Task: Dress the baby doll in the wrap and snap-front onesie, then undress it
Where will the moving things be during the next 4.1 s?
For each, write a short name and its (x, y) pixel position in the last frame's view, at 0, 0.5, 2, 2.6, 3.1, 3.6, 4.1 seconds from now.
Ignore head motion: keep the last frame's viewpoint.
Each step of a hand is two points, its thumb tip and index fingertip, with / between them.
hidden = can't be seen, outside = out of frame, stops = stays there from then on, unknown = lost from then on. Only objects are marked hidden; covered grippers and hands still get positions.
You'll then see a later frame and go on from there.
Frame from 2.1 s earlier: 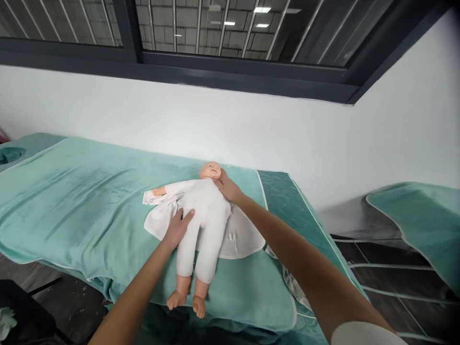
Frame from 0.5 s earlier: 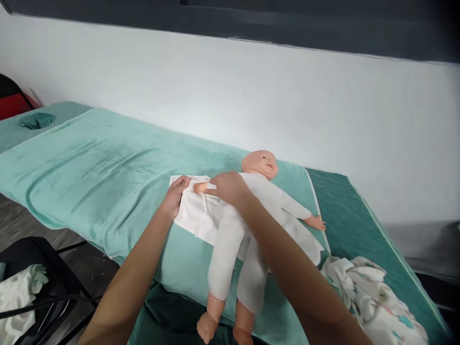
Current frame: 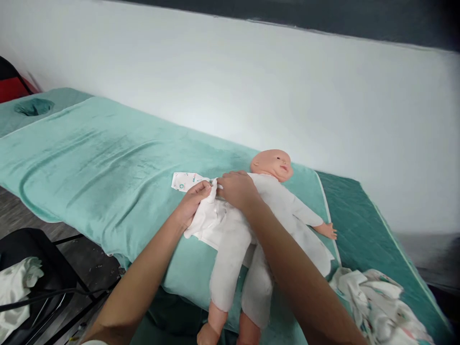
baby doll: (255, 218) (256, 217) (243, 209) (247, 216) (230, 207) stops
white printed snap-front baby top: (248, 223) (254, 221) (263, 225) (274, 232) (263, 227) (248, 220) (252, 220)
left hand: (213, 187)/(207, 193) (213, 184)/(209, 191) (243, 158)/(237, 169) (290, 197)/(288, 194) (276, 202)/(287, 197) (279, 186)/(287, 186) (279, 183)/(286, 181)
right hand: (216, 186)/(221, 189) (243, 176)/(240, 170) (283, 212)/(279, 199) (281, 212)/(277, 201) (285, 219)/(277, 212) (277, 214)/(287, 218) (284, 215)/(291, 211)

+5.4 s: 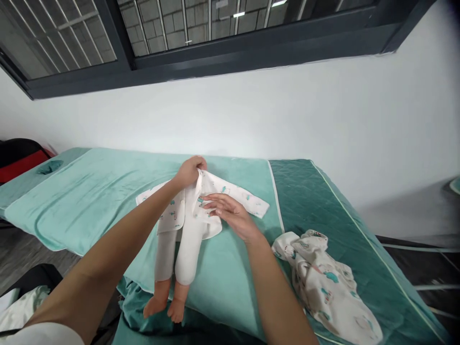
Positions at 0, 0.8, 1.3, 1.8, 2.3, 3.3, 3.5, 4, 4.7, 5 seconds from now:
baby doll: (184, 211) (185, 216) (186, 214) (190, 196) (173, 204) stops
white printed snap-front baby top: (195, 202) (187, 204) (186, 200) (193, 186) (178, 191) stops
white printed baby pants: (325, 280) (325, 280) (325, 280) (325, 280) (325, 280) (302, 253) (294, 275) outside hidden outside
left hand: (199, 172)/(205, 171) (157, 226)/(162, 224) (175, 193)/(184, 189) (178, 176)/(186, 174) (154, 183)/(147, 179) (168, 215)/(174, 210) (181, 249)/(187, 236) unknown
right hand: (216, 210)/(209, 198) (223, 232)/(221, 225) unknown

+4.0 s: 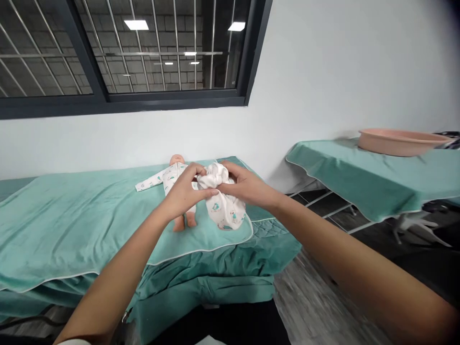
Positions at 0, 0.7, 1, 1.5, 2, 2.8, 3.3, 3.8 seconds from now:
white printed baby pants: (223, 196) (213, 201) (205, 199) (189, 210) (184, 212) (186, 204) (188, 199) (187, 226)
left hand: (216, 191)/(208, 179) (211, 186)/(208, 172) (199, 181)/(198, 173) (186, 175)/(185, 162) (187, 177)/(185, 186) (187, 186)/(190, 184) (183, 180)/(186, 177) (190, 203)/(190, 205)
right hand: (214, 187)/(212, 178) (201, 147)/(214, 160) (193, 166)/(194, 170) (183, 170)/(184, 177) (190, 190)/(190, 193) (188, 172)/(183, 182) (190, 170)/(184, 175) unknown

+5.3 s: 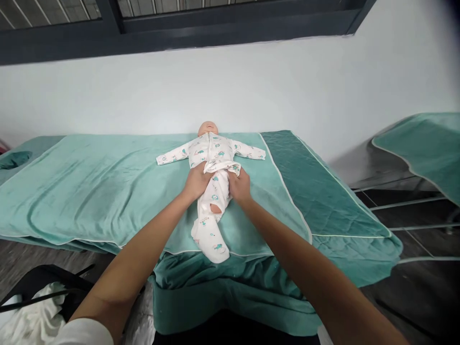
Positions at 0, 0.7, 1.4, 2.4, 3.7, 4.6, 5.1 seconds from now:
white printed baby pants: (214, 206) (217, 199) (216, 187) (214, 192) (214, 198) (214, 209) (209, 208)
left hand: (214, 170)/(215, 170) (215, 171)/(213, 171) (208, 172)/(206, 176) (209, 175)/(204, 174) (204, 191)/(203, 192) (197, 215)/(195, 224) (185, 211)/(187, 220)
right hand: (229, 169)/(226, 169) (230, 164)/(229, 166) (211, 158)/(214, 165) (206, 163)/(203, 164) (206, 182)/(207, 181) (213, 188)/(213, 193) (208, 191)/(211, 194)

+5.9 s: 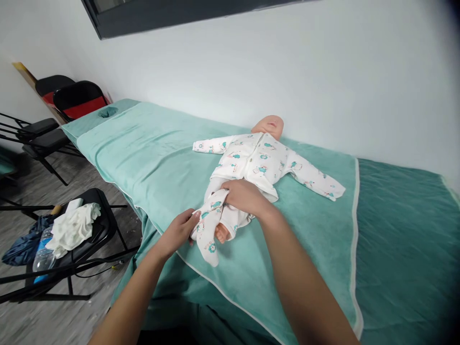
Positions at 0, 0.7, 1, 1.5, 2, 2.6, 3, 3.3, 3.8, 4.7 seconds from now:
white printed baby pants: (217, 218) (213, 207) (209, 200) (210, 199) (215, 199) (221, 195) stops
left hand: (202, 212)/(200, 226) (206, 175)/(200, 187) (213, 164)/(203, 176) (216, 152)/(205, 168) (195, 195)/(194, 202) (204, 182)/(200, 191) (204, 174)/(200, 182) (200, 175)/(197, 183) (206, 171)/(205, 174) (209, 163)/(213, 171)
right hand: (226, 197)/(222, 199) (221, 193)/(220, 192) (222, 190)/(219, 189) (220, 193)/(222, 196) (225, 185)/(218, 179) (226, 183)/(219, 178) (222, 191)/(215, 185) (231, 180)/(224, 176) (225, 179)/(228, 180) (231, 175)/(232, 172)

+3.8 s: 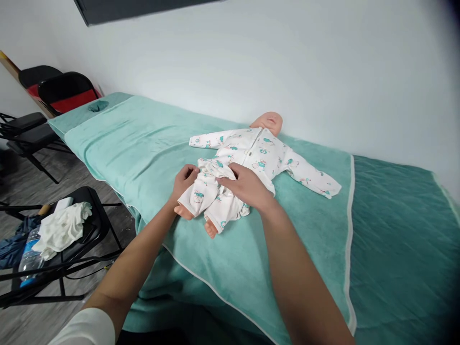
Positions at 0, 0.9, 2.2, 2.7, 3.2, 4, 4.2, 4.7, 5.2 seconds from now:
white printed baby pants: (214, 193) (213, 194) (214, 193) (213, 193) (213, 192) (216, 194) (216, 197) (221, 185) (230, 182)
left hand: (200, 169)/(199, 172) (203, 160)/(207, 169) (201, 158)/(195, 172) (201, 158)/(196, 172) (200, 158)/(194, 171) (215, 180)/(213, 176) (214, 177)/(211, 174) (209, 151)/(205, 154) (219, 146)/(215, 152)
right hand: (219, 177)/(223, 179) (225, 173)/(227, 170) (224, 172)/(229, 172) (224, 173)/(229, 172) (223, 173)/(229, 172) (226, 171)/(233, 172) (226, 170)/(236, 174) (255, 160)/(253, 167) (276, 153)/(265, 156)

